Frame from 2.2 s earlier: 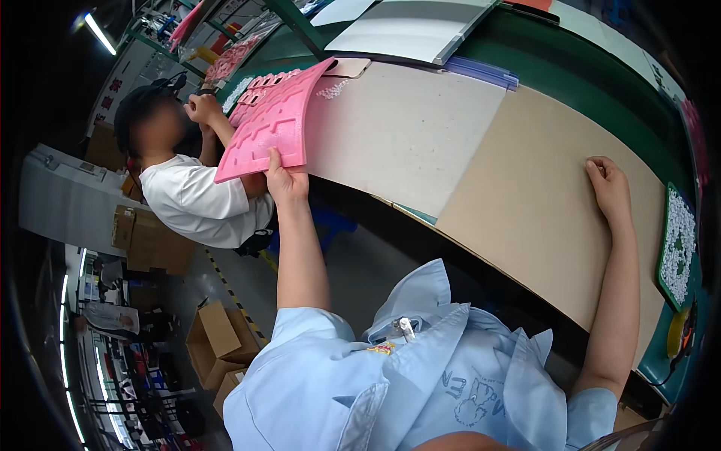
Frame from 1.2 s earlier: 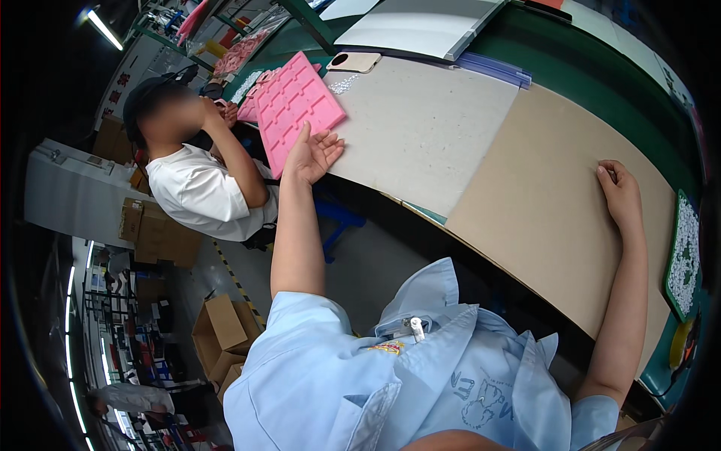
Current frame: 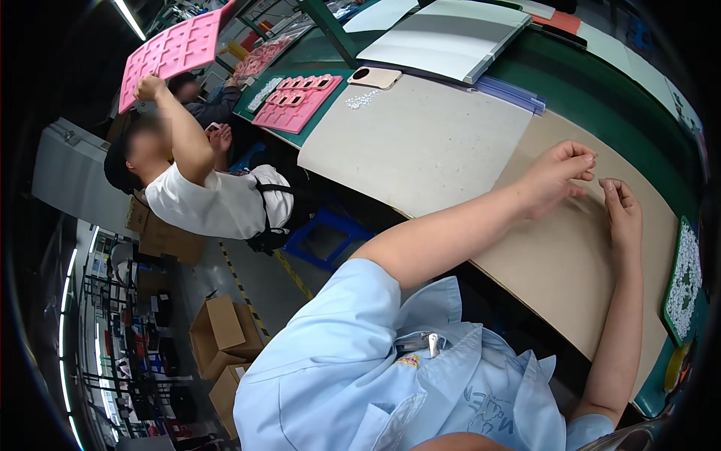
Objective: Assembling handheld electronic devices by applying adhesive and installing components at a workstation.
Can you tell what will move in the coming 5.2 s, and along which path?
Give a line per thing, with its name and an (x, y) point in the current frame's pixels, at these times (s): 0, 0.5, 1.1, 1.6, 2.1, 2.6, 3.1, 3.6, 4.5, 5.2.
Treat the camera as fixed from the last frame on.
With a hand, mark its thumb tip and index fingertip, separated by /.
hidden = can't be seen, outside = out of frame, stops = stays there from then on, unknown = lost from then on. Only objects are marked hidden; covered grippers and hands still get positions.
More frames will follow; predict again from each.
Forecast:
black metal tweezers: hidden (610, 191) (612, 212) (608, 215) (599, 193) hidden hidden hidden hidden hidden
left hand: (587, 158)/(592, 157) (576, 134)/(598, 144) (577, 130)/(598, 133) (581, 141)/(597, 137) (591, 168)/(607, 170) (584, 168)/(602, 168) (569, 148)/(592, 153) (576, 161)/(595, 163) (575, 159)/(594, 165) (573, 153)/(592, 161)

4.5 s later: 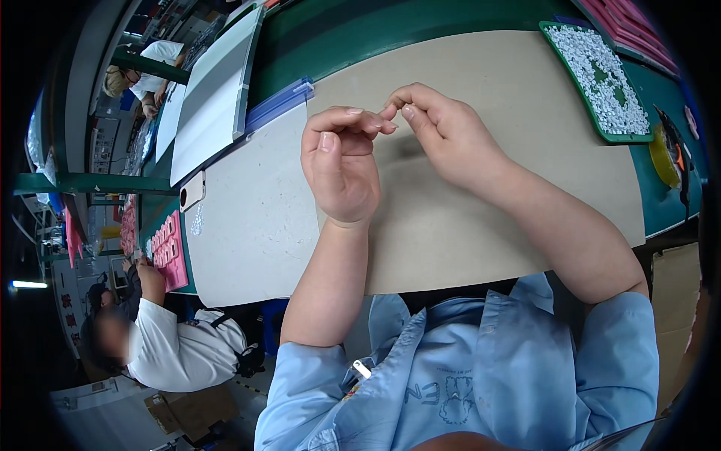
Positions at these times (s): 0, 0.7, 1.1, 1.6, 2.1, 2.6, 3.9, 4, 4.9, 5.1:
left hand: (328, 135)/(354, 114) (322, 130)/(349, 112) (318, 124)/(341, 106) (313, 126)/(341, 108) (343, 128)/(367, 110) (316, 106)/(361, 87) (321, 104)/(352, 77) (322, 104)/(350, 78) (350, 102)/(370, 83) (366, 106)/(381, 86)
right hand: (413, 118)/(397, 116) (410, 119)/(395, 118) (420, 104)/(405, 97) (407, 125)/(388, 121) (419, 126)/(402, 120) (420, 130)/(411, 122) (414, 128)/(398, 127) (415, 125)/(400, 123) (422, 112)/(406, 106) (424, 112)/(410, 108)

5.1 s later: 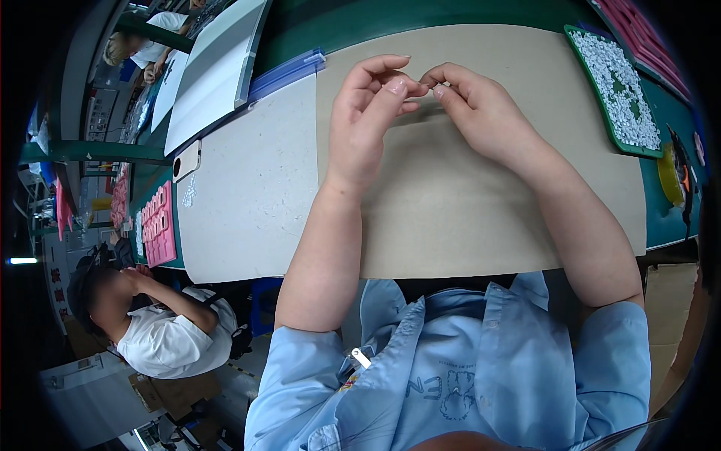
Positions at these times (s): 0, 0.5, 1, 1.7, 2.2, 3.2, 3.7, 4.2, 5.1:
black metal tweezers: hidden hidden hidden hidden hidden (430, 85) (445, 84) (434, 75) (424, 76)
left hand: (386, 79)/(403, 61) (387, 78)/(400, 65) (365, 70)/(384, 62) (395, 82)/(392, 67) (402, 84)/(414, 82) (420, 82)/(417, 73) (441, 100)/(445, 91) (426, 82)/(446, 91) (418, 84)/(433, 92)
right hand: (443, 94)/(428, 89) (451, 86)/(441, 76) (441, 93)/(428, 89) (439, 92)/(429, 90) (440, 87)/(429, 85) (437, 79)/(425, 86) (477, 45)/(451, 54) (497, 34)/(464, 36) (506, 32)/(470, 34)

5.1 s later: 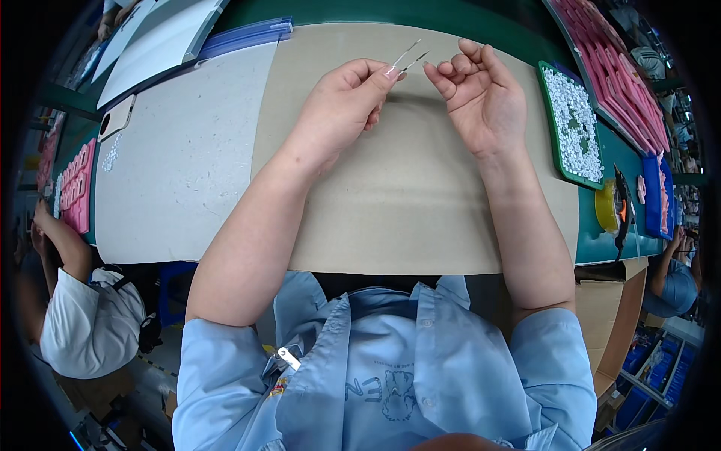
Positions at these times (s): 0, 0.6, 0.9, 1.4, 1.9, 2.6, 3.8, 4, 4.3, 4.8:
black metal tweezers: (399, 68) (408, 75) (399, 81) (401, 78) (392, 76) (395, 78) (397, 80) (391, 75) (382, 68) (395, 80)
left hand: (390, 73)/(400, 86) (403, 86)/(404, 90) (405, 92)/(401, 88) (401, 93)/(395, 93) (396, 86)/(391, 90) (401, 87)/(394, 88) (402, 92)/(396, 89) unknown

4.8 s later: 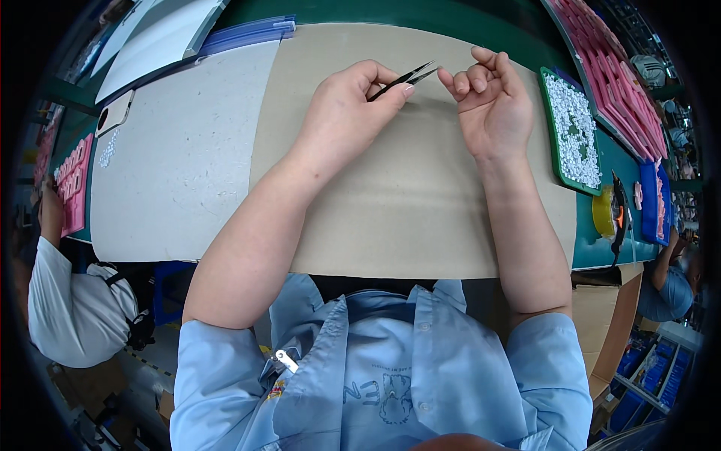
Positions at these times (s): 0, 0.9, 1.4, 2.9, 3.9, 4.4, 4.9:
right hand: (506, 58)/(475, 49) (492, 51)/(459, 46) (486, 51)/(452, 49) (474, 58)/(446, 59) (520, 56)/(518, 75) (529, 58)/(533, 97) (486, 60)/(471, 97)

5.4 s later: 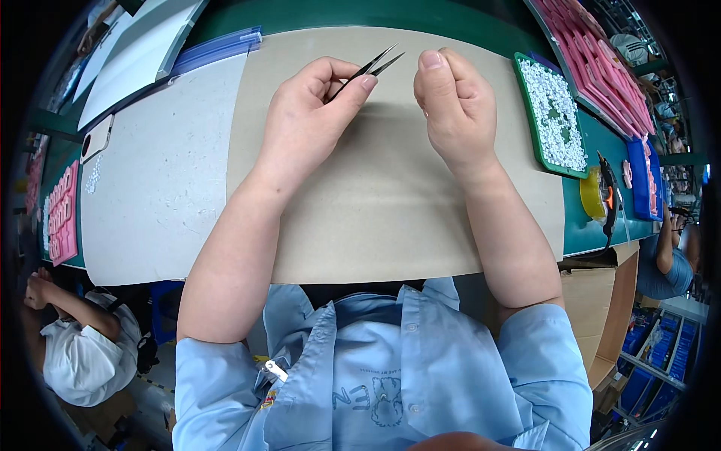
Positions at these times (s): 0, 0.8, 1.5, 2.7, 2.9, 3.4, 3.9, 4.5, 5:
black metal tweezers: (360, 76) (379, 81) (372, 107) (383, 87) (383, 94) (383, 99) (378, 97) hidden hidden
left hand: (366, 86)/(362, 84) (373, 90)/(375, 99) (381, 98)/(378, 113) (359, 77)/(372, 66) (359, 82)/(377, 70) (364, 91)/(382, 73) (371, 103)/(379, 78) (384, 108)/(392, 79) (359, 76)/(370, 71)
right hand: (423, 59)/(430, 97) (388, 66)/(372, 79) (382, 74)/(365, 88) (391, 72)/(368, 96) (390, 73)/(364, 95) (384, 82)/(364, 101) (379, 83)/(365, 103) (406, 53)/(387, 83) (408, 56)/(397, 80)

